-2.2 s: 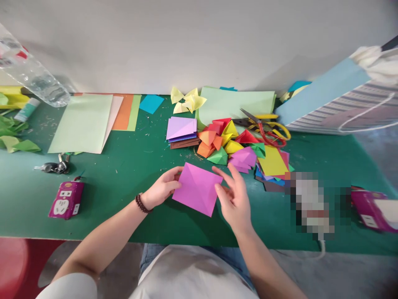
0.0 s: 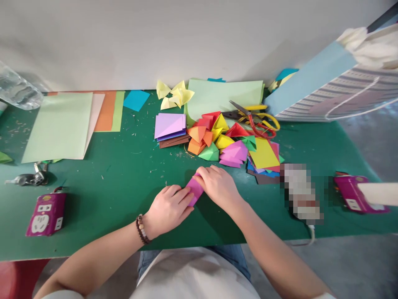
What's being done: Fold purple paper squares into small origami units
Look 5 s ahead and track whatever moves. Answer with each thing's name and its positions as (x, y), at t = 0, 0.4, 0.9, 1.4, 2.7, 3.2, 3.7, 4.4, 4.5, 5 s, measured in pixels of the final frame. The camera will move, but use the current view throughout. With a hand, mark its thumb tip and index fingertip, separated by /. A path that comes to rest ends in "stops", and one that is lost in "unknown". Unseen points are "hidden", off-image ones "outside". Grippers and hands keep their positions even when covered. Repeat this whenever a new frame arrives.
left hand: (193, 206)/(195, 196) (191, 203)/(193, 198) (188, 201)/(191, 199) (189, 201)/(190, 199) (192, 200)/(192, 199) (193, 202)/(196, 193) (194, 211)/(195, 193) (191, 220)/(195, 194) (191, 219)/(195, 195) (193, 203)/(195, 196)
right hand: (196, 175)/(200, 178) (195, 176)/(200, 178) (195, 176)/(199, 176) (204, 177)/(207, 174) (191, 172)/(198, 171) (210, 184)/(208, 177) (200, 198)/(198, 194) (200, 203)/(199, 192) stops

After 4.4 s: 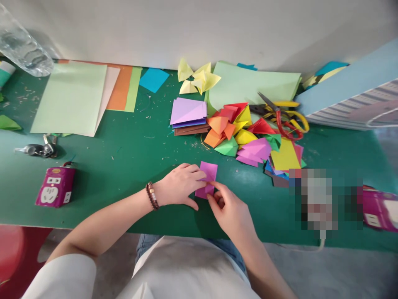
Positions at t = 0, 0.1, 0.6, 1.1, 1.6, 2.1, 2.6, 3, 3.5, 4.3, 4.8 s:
left hand: (199, 210)/(206, 185) (199, 209)/(206, 186) (204, 193)/(205, 188) (202, 193)/(205, 186) (200, 189)/(206, 184) stops
right hand: (210, 195)/(209, 184) (210, 194)/(209, 185) (211, 194)/(208, 184) (214, 195)/(212, 185) (215, 189)/(216, 187) (217, 177)/(219, 178) (221, 163)/(222, 165) (218, 165)/(217, 167) (214, 186)/(213, 188) (218, 192)/(217, 192) (220, 165)/(221, 167)

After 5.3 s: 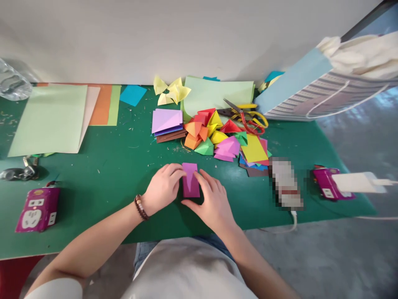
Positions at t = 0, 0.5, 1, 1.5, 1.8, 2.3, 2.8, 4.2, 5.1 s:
magenta-purple paper square: (190, 180) (193, 180) (194, 185) (198, 188) (196, 187) (197, 182) (196, 182) (203, 188) (198, 184)
left hand: (178, 179)/(188, 177) (183, 186)/(187, 186) (187, 192)/(194, 187) (191, 201)/(194, 191) (194, 202)/(195, 192) (196, 203)/(190, 195) (200, 207)/(198, 189) (194, 203)/(202, 190) (198, 203)/(188, 205)
right hand: (186, 197)/(194, 173) (209, 188)/(204, 173) (213, 193)/(200, 189) (209, 186)/(200, 190) (202, 177)/(201, 178) (198, 169)/(197, 169) (198, 168)/(199, 170) (218, 192)/(210, 195) (201, 177)/(199, 171)

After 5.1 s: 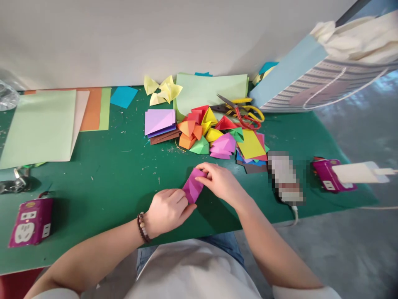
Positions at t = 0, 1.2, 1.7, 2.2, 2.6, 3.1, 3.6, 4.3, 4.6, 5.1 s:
left hand: (194, 206)/(185, 209) (189, 202)/(192, 199) (189, 203)/(193, 200) (190, 203)/(194, 200) (190, 202)/(193, 200) (187, 191)/(194, 191) (187, 193)/(192, 195) (191, 196)/(192, 199) stops
right hand: (198, 178)/(195, 172) (195, 174)/(188, 169) (195, 174)/(187, 169) (195, 174)/(187, 169) (195, 174)/(186, 169) (198, 184)/(196, 170) (195, 196)/(198, 176) (195, 195)/(196, 179) stops

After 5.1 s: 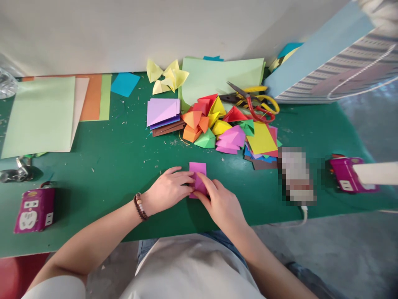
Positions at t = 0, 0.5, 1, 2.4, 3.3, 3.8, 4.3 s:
right hand: (196, 190)/(198, 175) (196, 190)/(198, 175) (210, 187)/(205, 179) (211, 161)/(209, 160) (205, 184)/(207, 187) (206, 193)/(208, 197) (209, 203)/(208, 204)

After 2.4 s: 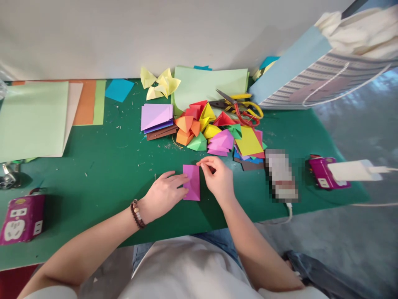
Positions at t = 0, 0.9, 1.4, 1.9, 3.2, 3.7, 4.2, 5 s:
right hand: (203, 164)/(202, 163) (199, 186)/(200, 189) (200, 195)/(202, 199) (203, 205)/(202, 206) (201, 166)/(204, 166) (199, 167)/(200, 170) (200, 188)/(201, 190) (204, 174)/(201, 174)

